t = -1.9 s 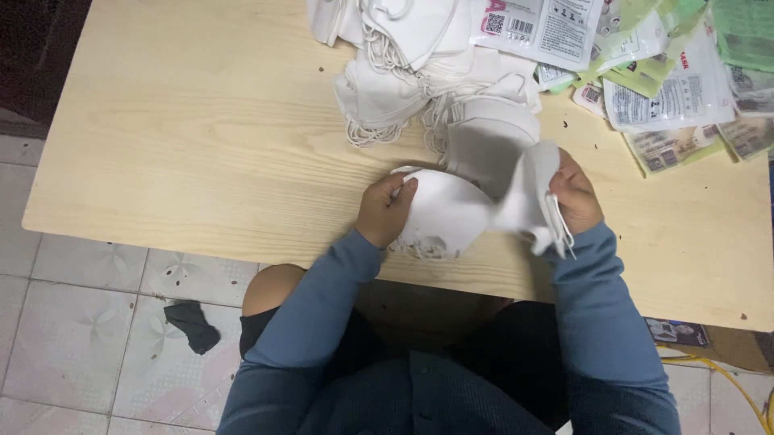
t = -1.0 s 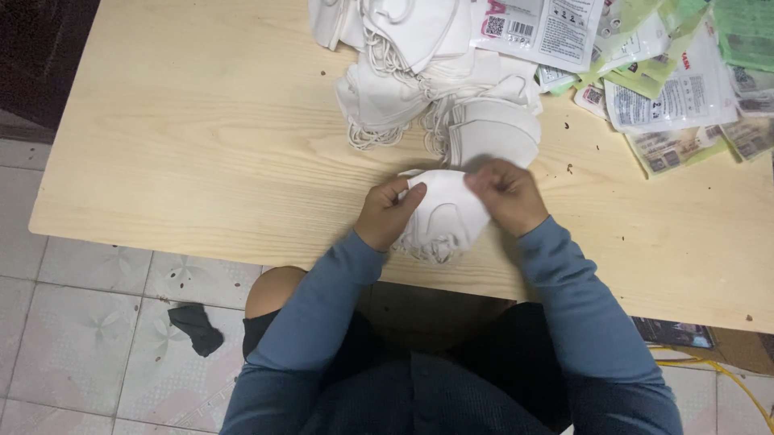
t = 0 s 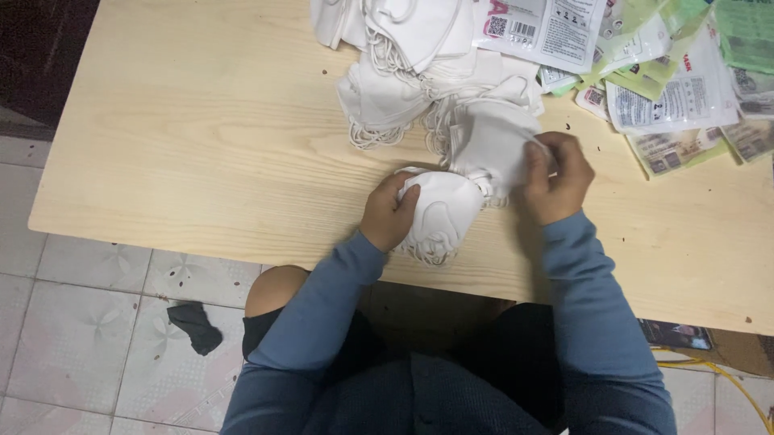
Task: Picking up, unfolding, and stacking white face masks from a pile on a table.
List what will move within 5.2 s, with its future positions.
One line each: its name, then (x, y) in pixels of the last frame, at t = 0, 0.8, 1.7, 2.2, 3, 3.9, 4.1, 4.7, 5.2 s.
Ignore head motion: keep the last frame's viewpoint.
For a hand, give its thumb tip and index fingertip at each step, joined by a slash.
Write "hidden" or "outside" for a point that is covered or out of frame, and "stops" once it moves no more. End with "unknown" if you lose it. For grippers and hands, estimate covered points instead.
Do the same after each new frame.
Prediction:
white face mask: (498, 147) (451, 210) hidden hidden hidden hidden hidden hidden hidden
white face mask: hidden (493, 145) (496, 157) (466, 201) (451, 210) hidden hidden hidden hidden
white face mask: hidden hidden hidden (495, 141) (487, 150) (467, 206) (456, 211) stops
white face mask: hidden hidden hidden hidden hidden (496, 140) (496, 140) (490, 143) (523, 154)
right hand: (530, 144)/(537, 140) (467, 182)/(472, 179) (524, 145)/(536, 142) (494, 176)/(500, 170) (498, 167)/(522, 127) (486, 182)/(490, 181) (473, 188)/(478, 187) (495, 166)/(517, 134) (556, 139)/(571, 129)

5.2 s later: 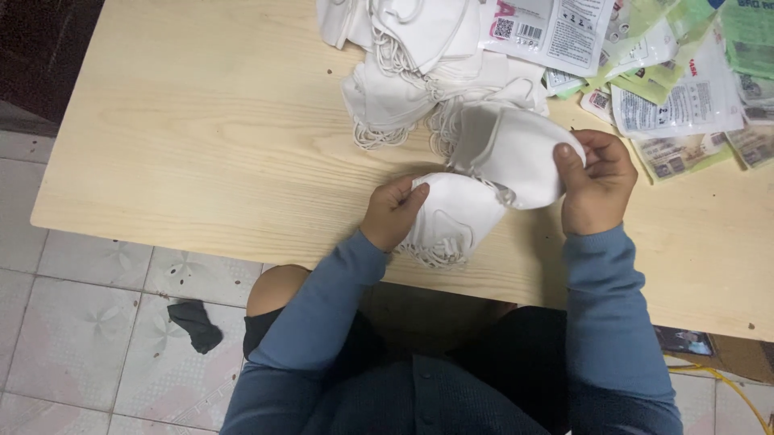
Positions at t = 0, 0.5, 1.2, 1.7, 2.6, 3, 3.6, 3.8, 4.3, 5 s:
white face mask: (527, 157) (475, 206) (461, 212) (484, 210) (466, 222) (462, 220) hidden hidden hidden hidden
white face mask: hidden (503, 137) (503, 137) (503, 137) (503, 137) (498, 143) (497, 140) (505, 140) (516, 193) (462, 216)
left hand: (426, 185)/(436, 179) (412, 186)/(421, 184) (422, 186)/(429, 192) (419, 186)/(426, 192) (433, 196)/(440, 178) (424, 197)/(432, 180) (425, 203)/(433, 189) (423, 204)/(431, 194) (432, 189)/(436, 191) (427, 190)/(434, 191)
right hand: (561, 143)/(576, 133) (501, 177)/(509, 169) (484, 183)/(490, 176) (506, 179)/(513, 170) (500, 160)/(516, 153) (506, 161)/(540, 117) (512, 154)/(528, 141) (523, 152)/(537, 149) (552, 184)/(559, 175) (484, 188)/(492, 179)

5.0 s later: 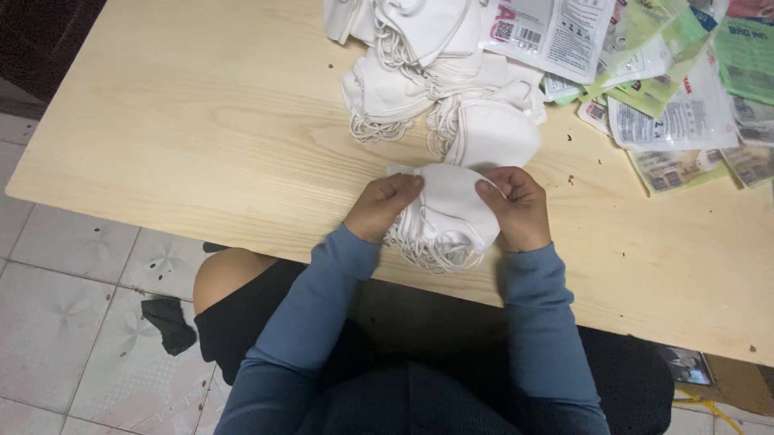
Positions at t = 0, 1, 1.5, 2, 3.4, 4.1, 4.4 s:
stack of white face masks: (438, 220) (445, 219) (430, 213) (451, 224) (451, 233) (457, 229) (448, 222)
white face mask: (455, 208) (450, 213) (480, 235) (459, 223) hidden hidden hidden
left hand: (420, 179)/(427, 182) (418, 183)/(431, 180) (411, 180)/(425, 181) (421, 192)/(431, 194) (429, 196)/(433, 191) (446, 194)/(450, 186) (440, 187)/(438, 175)
right hand: (478, 184)/(487, 176) (457, 202)/(474, 184) (500, 197)/(508, 194) (498, 165)/(503, 157) (546, 264)/(559, 244) (612, 359)/(643, 383) (624, 352)/(634, 365)

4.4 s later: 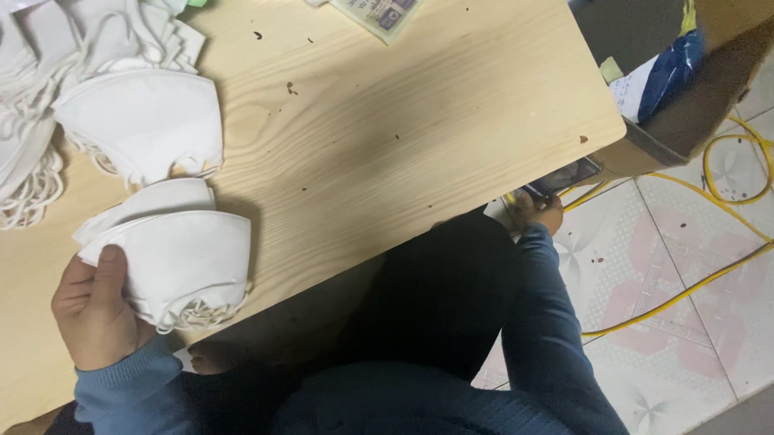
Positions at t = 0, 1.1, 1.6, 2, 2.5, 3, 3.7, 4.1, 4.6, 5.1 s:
stack of white face masks: (179, 263) (177, 266) (170, 287) (146, 298) (165, 288) (159, 282) (178, 273) (177, 277) (183, 280) (175, 288)
left hand: (114, 248)/(112, 228) (113, 248)/(114, 230) (101, 264)/(107, 239) (70, 289)/(85, 254) (99, 273)/(105, 248) (97, 262)/(99, 246) (116, 255)/(118, 231) (118, 257)/(121, 232) (117, 261)/(120, 240) (97, 278)/(111, 245)
right hand: (524, 192)/(541, 195) (529, 197)/(548, 199) (609, 206)/(620, 199) (552, 192)/(560, 194) (535, 208)/(568, 205) (531, 190)/(548, 193) (577, 177)/(571, 184) (585, 170)/(572, 182) (569, 195)/(562, 203) (517, 215)/(525, 206)

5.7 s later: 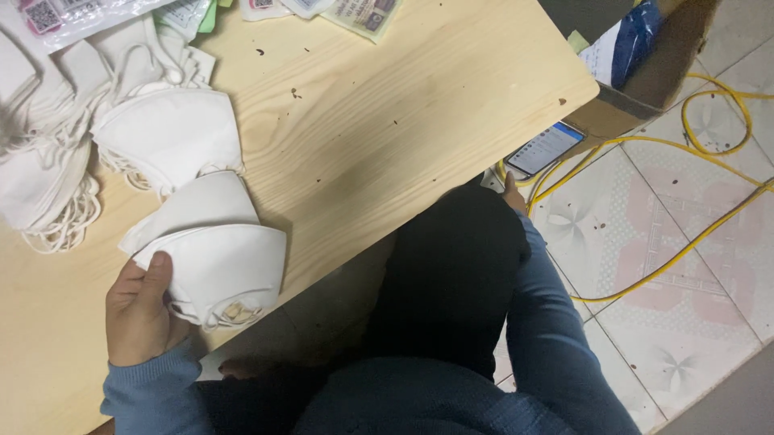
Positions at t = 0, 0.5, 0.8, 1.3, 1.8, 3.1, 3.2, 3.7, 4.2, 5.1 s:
stack of white face masks: (218, 271) (213, 275) (204, 277) (204, 279) (210, 279) (210, 282) (211, 283) (212, 281) (207, 284) (107, 323)
left hand: (161, 253)/(166, 238) (160, 258)/(163, 241) (152, 258)/(154, 242) (152, 259)/(154, 241) (156, 259)/(158, 239) (155, 264)/(160, 249) (154, 264)/(160, 253) (157, 262)/(161, 250) (147, 267)/(150, 253) outside/(3, 302)
right hand: (487, 192)/(510, 169) (528, 169)/(563, 169) (533, 160)/(563, 159) (554, 147)/(576, 153) (558, 147)/(574, 156) (539, 161)/(558, 163) (546, 156)/(559, 162) (570, 141)/(569, 153) (592, 146)/(592, 150) (189, 178)/(177, 118)

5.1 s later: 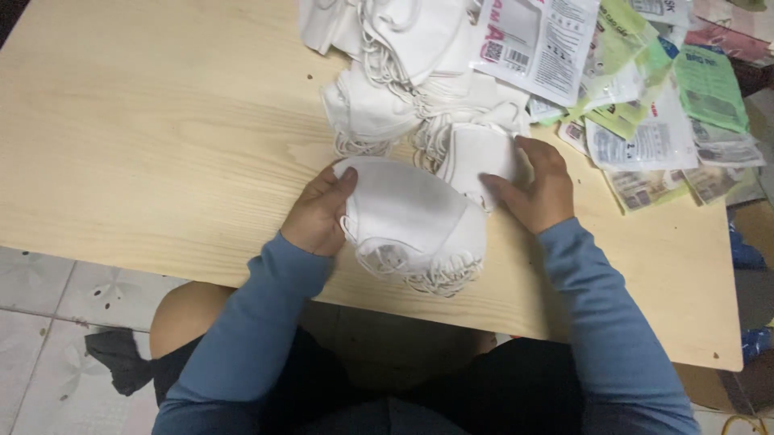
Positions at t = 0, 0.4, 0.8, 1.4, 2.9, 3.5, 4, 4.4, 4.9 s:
stack of white face masks: (405, 220) (408, 223) (424, 219) (425, 215) (417, 217) (427, 220) (413, 214) (409, 198) (412, 210)
white face mask: (481, 157) (469, 154) (456, 143) (458, 144) (420, 212) hidden hidden hidden hidden
white face mask: hidden hidden hidden hidden (453, 151) (455, 159) (476, 167) (501, 140) (412, 195)
left hand: (355, 168)/(369, 161) (365, 181)/(377, 179) (383, 176)/(396, 173) (403, 177)/(413, 176) (395, 183)/(402, 188) (398, 181)/(411, 147) (380, 168)/(388, 154) (372, 154)/(377, 144) (387, 164)/(394, 158)
right hand: (491, 175)/(517, 140) (490, 150)/(503, 130) (470, 150)/(483, 127) (479, 148)/(493, 135) (465, 163)/(489, 134) (468, 161)/(486, 136) (511, 147)/(520, 147) (543, 136)/(555, 135) (452, 161)/(461, 154)

